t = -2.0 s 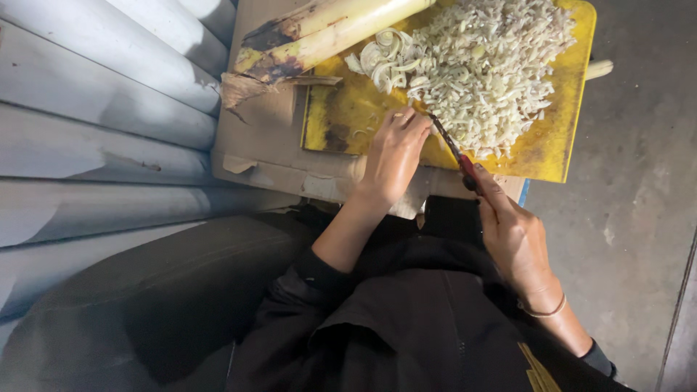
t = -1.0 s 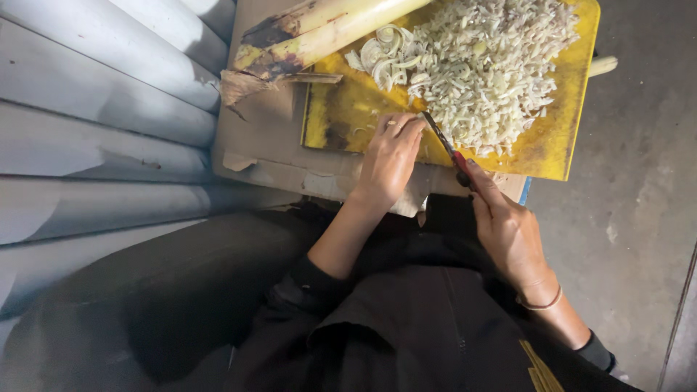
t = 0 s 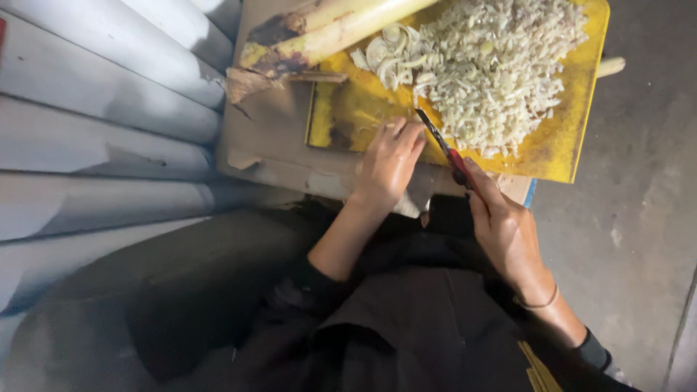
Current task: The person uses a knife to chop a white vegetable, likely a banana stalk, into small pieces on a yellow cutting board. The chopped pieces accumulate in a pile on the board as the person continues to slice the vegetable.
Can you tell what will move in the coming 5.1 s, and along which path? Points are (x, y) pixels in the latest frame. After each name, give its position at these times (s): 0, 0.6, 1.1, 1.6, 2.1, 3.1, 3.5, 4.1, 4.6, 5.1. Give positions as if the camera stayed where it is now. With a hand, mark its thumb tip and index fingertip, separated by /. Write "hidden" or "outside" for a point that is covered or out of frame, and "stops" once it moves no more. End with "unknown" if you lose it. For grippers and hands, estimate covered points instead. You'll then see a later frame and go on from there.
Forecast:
red utility knife: (453, 157) (455, 162) (472, 160) (470, 161) (463, 158) (475, 158) (449, 147) (498, 144) (551, 91) (561, 97)
left hand: (420, 141)/(420, 125) (418, 139)/(420, 129) (435, 131)/(438, 125) (430, 127)/(435, 123) (425, 131)/(426, 126) (422, 131)/(429, 125) (422, 128)/(425, 126) (457, 99)/(458, 99) (511, 48)/(518, 39) (499, 96)/(564, 75)
right hand: (473, 193)/(470, 161) (476, 198)/(471, 165) (490, 197)/(489, 163) (488, 198)/(485, 164) (484, 198)/(481, 163) (494, 196)/(492, 161) (468, 184)/(466, 148) (520, 180)/(516, 147) (564, 139)/(574, 99) (560, 145)/(592, 107)

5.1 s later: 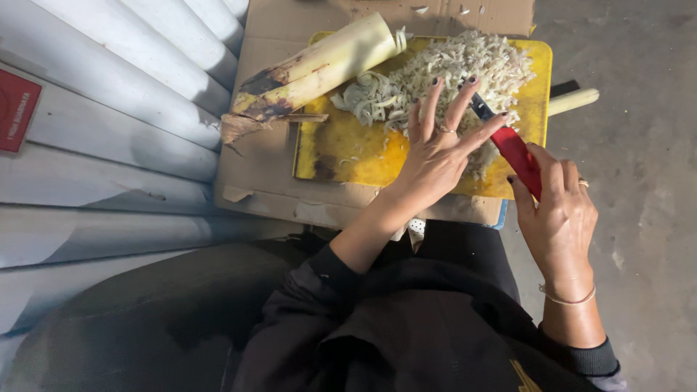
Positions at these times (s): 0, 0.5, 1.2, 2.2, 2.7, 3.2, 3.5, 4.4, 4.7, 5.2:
red utility knife: (506, 139) (536, 154) (526, 169) (494, 167) (472, 173) (453, 175) (453, 176) (433, 181) (439, 191) (447, 182)
bunch of banana stalk ring slices: (370, 97) (370, 97) (370, 97) (380, 115) (402, 149) stops
left hand: (459, 139)/(506, 121) (445, 121)/(479, 83) (443, 126)/(502, 105) (403, 134)/(389, 108) (415, 177)/(407, 131) (412, 168)/(411, 138) (414, 180)/(399, 135) (411, 168)/(411, 161) stops
right hand: (514, 181)/(533, 148) (553, 204)/(560, 173) (551, 202)/(531, 187) (513, 203)/(508, 183) (490, 209)/(486, 187) (470, 215)/(470, 188) (470, 219)/(471, 190) (455, 218)/(447, 188) (462, 230)/(454, 197) (471, 219)/(461, 189)

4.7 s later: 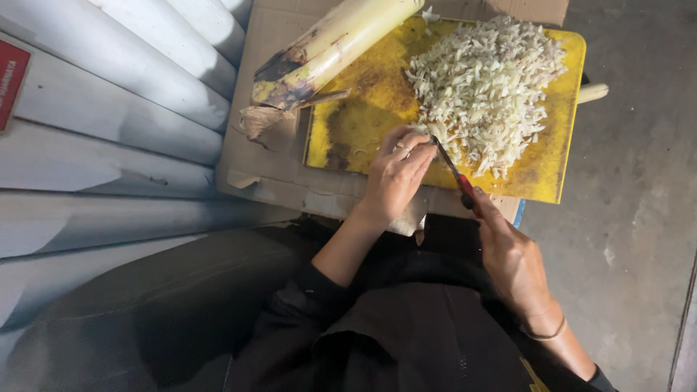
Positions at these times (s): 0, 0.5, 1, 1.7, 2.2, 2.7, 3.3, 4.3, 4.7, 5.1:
red utility knife: (463, 182) (470, 173) (472, 171) (448, 168) (450, 172) (453, 177) (463, 182) (473, 191) (450, 179) (458, 185)
right hand: (484, 224)/(481, 189) (493, 212)/(486, 181) (493, 212)/(491, 176) (466, 208)/(461, 174) (466, 213)/(465, 179) (468, 218)/(467, 186) (482, 223)/(480, 187) (489, 229)/(487, 195) (468, 217)/(463, 179) (475, 223)/(473, 188)

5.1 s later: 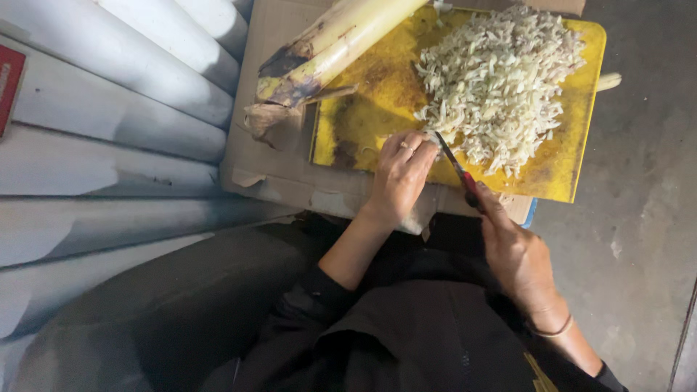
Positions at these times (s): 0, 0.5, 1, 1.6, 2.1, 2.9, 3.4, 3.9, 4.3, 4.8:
red utility knife: (467, 181) (466, 180) (453, 166) (486, 176) (465, 161) (473, 181) (473, 181) (475, 179) (461, 168) (480, 182)
right hand: (484, 220)/(484, 184) (485, 222)/(482, 186) (470, 207)/(470, 174) (501, 218)/(503, 183) (478, 202)/(479, 167) (492, 221)/(490, 184) (487, 221)/(489, 183) (493, 221)/(492, 184) (474, 208)/(474, 173) (498, 224)/(497, 186)

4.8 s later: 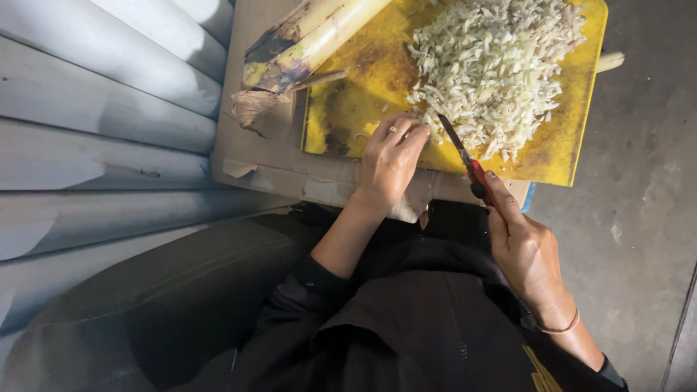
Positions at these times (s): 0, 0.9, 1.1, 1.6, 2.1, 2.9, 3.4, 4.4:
red utility knife: (475, 170) (470, 178) (474, 170) (446, 157) (470, 164) (450, 168) (466, 187) (456, 177)
bunch of banana stalk ring slices: (424, 125) (417, 124) (412, 121) (413, 124) (421, 121) (409, 124) (412, 126) (404, 118)
left hand: (422, 135)/(427, 125) (419, 137)/(425, 124) (412, 138)/(419, 124) (413, 140)/(420, 129) (424, 135)/(425, 121) (416, 138)/(417, 134) (415, 134)/(415, 125) (410, 134)/(409, 133)
right hand: (493, 213)/(492, 174) (493, 218)/(487, 179) (495, 213)/(492, 174) (465, 194)/(461, 162) (490, 208)/(489, 170) (468, 206)/(465, 170) (488, 226)/(486, 188) (479, 215)/(474, 178)

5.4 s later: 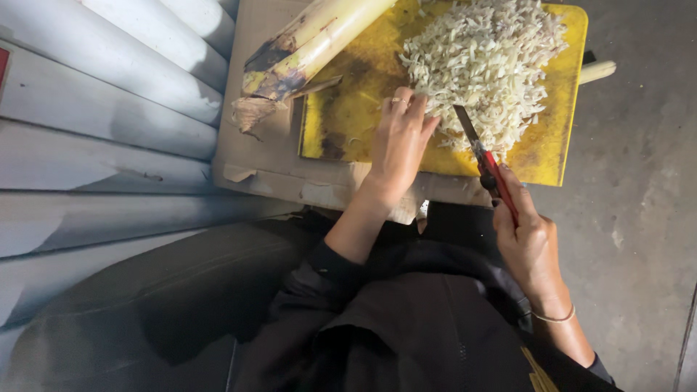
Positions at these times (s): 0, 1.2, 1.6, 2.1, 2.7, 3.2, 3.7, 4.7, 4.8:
red utility knife: (487, 163) (469, 153) (455, 143) (457, 151) (456, 141) (440, 163) (460, 157) (460, 161) (455, 165)
left hand: (437, 119)/(425, 95) (423, 122)/(423, 119) (425, 121)/(423, 120) (416, 130)/(414, 114) (420, 131)/(421, 117) (411, 131)/(409, 130) (408, 130)/(410, 125) (408, 143)/(405, 121) (409, 138)/(408, 120)
right hand: (502, 206)/(506, 167) (489, 199)/(487, 157) (468, 185)/(469, 144) (474, 191)/(471, 152) (474, 182)/(470, 139) (461, 202)/(454, 165) (481, 196)/(478, 158) (482, 200)/(476, 162) (476, 204)/(471, 167)

